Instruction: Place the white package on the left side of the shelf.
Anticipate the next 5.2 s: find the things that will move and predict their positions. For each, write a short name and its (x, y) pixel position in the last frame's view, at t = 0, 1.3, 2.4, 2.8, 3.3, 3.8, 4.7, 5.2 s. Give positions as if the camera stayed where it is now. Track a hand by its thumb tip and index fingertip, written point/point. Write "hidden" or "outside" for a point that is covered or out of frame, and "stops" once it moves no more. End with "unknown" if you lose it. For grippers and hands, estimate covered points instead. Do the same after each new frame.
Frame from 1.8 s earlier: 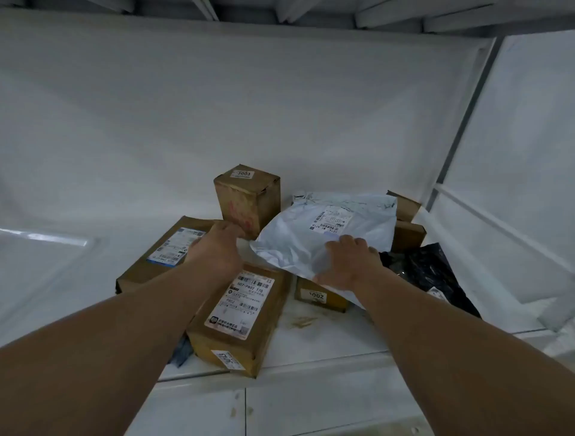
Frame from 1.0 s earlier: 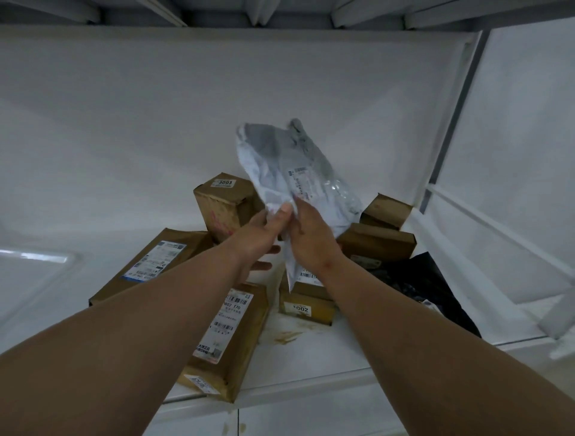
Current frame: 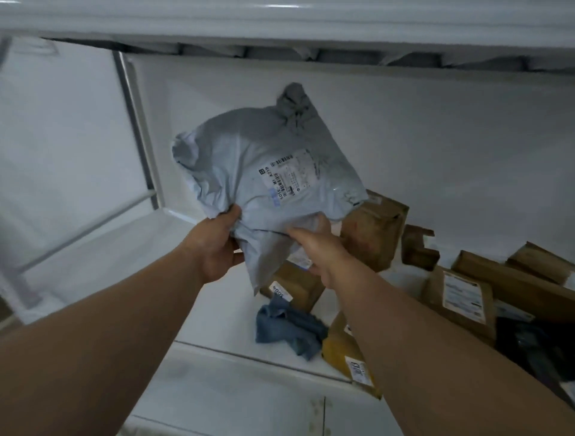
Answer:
white plastic mailer package: (268, 175) (158, 194) (156, 208) (151, 218) (172, 205) (176, 188) (159, 209) (122, 237)
shallow white plastic tray: (121, 256) (121, 256) (121, 256) (121, 256) (121, 256) (121, 256) (121, 256) (102, 286)
left hand: (242, 206)/(249, 209) (117, 202)/(118, 202) (119, 179)/(114, 176) (129, 176)/(121, 173) (114, 154)/(99, 162) (134, 183)/(141, 188) (122, 200)/(120, 203) (79, 226)/(79, 229)
right hand: (285, 225)/(310, 213) (208, 215)/(206, 200) (177, 180)/(211, 146) (158, 175)/(178, 129) (211, 180)/(213, 177) (218, 181)/(221, 176) (207, 191)/(204, 204) (197, 247)/(205, 250)

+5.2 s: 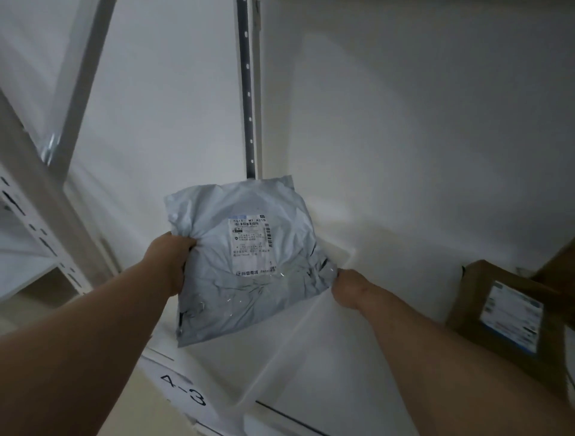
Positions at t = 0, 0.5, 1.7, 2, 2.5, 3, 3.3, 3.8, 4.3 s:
white plastic mailer package: (247, 256) (243, 257) (290, 258) (285, 273) (293, 285) (283, 260) (283, 271) (282, 268) (293, 269)
shallow white plastic tray: (247, 349) (248, 349) (371, 286) (378, 276) stops
left hand: (200, 241)/(196, 240) (197, 237)/(192, 237) (250, 227)/(247, 225) (254, 235)/(250, 237) (256, 270)/(259, 266) (251, 247)/(236, 215) (247, 258)/(242, 246) (244, 264)/(242, 249) (294, 273)/(294, 242)
right hand: (338, 277)/(341, 278) (330, 318)/(324, 296) (353, 345)/(335, 328) (348, 325)/(352, 336) (350, 296)/(353, 296) (333, 281)/(339, 279) (337, 281)/(345, 279) (333, 283)/(338, 281) (366, 314)/(373, 312)

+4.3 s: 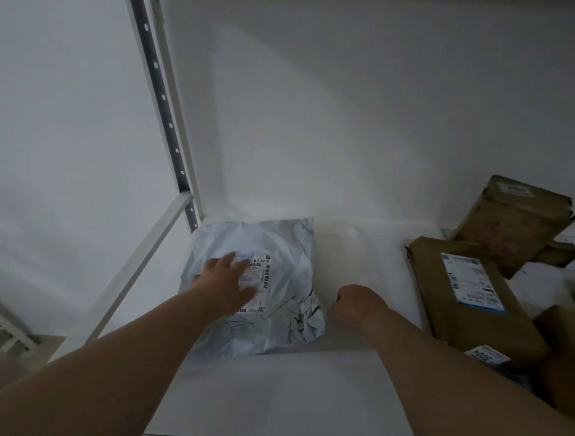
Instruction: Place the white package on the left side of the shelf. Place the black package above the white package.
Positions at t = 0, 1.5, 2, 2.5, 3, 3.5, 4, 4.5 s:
white plastic mailer package: (259, 284) (292, 339) stops
left hand: (258, 286)/(251, 252) (507, 266)/(484, 290) outside outside outside outside outside (570, 271)/(560, 274)
right hand: (336, 306)/(341, 302) outside outside outside outside outside outside outside

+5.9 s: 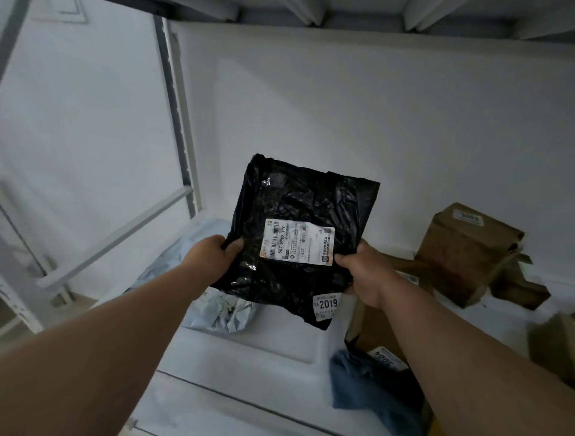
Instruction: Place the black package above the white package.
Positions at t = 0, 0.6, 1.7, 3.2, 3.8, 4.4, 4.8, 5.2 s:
black plastic mailer package: (296, 238) (278, 225) (250, 269) (225, 228) (231, 246) (229, 249) (227, 248) (224, 246)
left hand: (242, 238)/(229, 253) (233, 240)/(229, 216) (202, 262)/(217, 223) (179, 229)/(181, 216) (204, 254)/(199, 224) (199, 266)/(192, 236) (208, 257)/(202, 227) (248, 258)/(244, 234)
right hand: (327, 255)/(331, 237) (299, 258)/(297, 236) (298, 314)/(291, 283) (262, 250)/(264, 225) (264, 272)/(275, 257) (259, 274)/(268, 257) (258, 268)/(266, 266) (309, 293)/(305, 274)

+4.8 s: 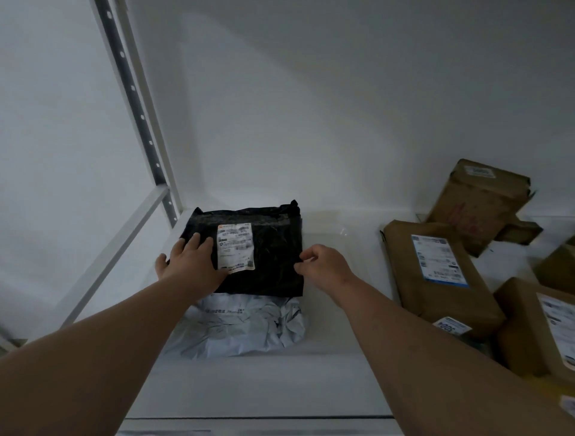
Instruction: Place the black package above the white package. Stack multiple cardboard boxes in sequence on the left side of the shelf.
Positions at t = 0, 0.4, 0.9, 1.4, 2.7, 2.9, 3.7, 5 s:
black plastic mailer package: (244, 250) (235, 247) (218, 247) stops
flat cardboard box with blue-edged label: (438, 271) (438, 271) (438, 271) (438, 271) (432, 233) (435, 229) (467, 233) (444, 234)
left hand: (229, 266)/(209, 232) (282, 258)/(266, 231) (401, 262)/(388, 283) (449, 289)/(417, 260) (412, 259)/(405, 241) (415, 257)/(404, 234) (458, 252)/(461, 196) (413, 233)/(413, 232)
right hand: (296, 266)/(300, 261) (364, 282)/(348, 262) (523, 286)/(493, 265) (568, 286)/(561, 297) (479, 263)/(464, 238) (478, 253)/(464, 230) (500, 242)/(518, 177) (471, 230)/(458, 225)

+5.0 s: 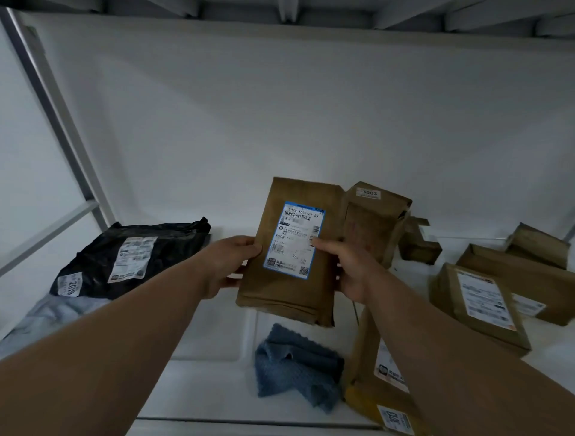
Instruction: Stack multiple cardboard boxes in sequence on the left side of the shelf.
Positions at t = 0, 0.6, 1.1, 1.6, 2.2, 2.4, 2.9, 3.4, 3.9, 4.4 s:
flat cardboard box with blue-edged label: (293, 248) (218, 271) (213, 261) (207, 266) (218, 263) (217, 263) (217, 269) (220, 268) (221, 257) (221, 257)
left hand: (261, 246)/(268, 246) (194, 269)/(187, 259) (187, 247)/(191, 238) (182, 264)/(181, 249) (196, 264)/(188, 243) (196, 263)/(187, 243) (196, 269)/(191, 247) (216, 258)/(205, 245) (283, 251)/(277, 230) (323, 238)/(306, 226)
right hand: (308, 245)/(307, 240) (238, 268)/(240, 264) (238, 259)/(235, 256) (214, 263)/(226, 255) (231, 255)/(253, 259) (234, 256)/(248, 266) (232, 269)/(248, 280) (249, 262)/(265, 272) (352, 246)/(351, 229) (380, 217)/(394, 208)

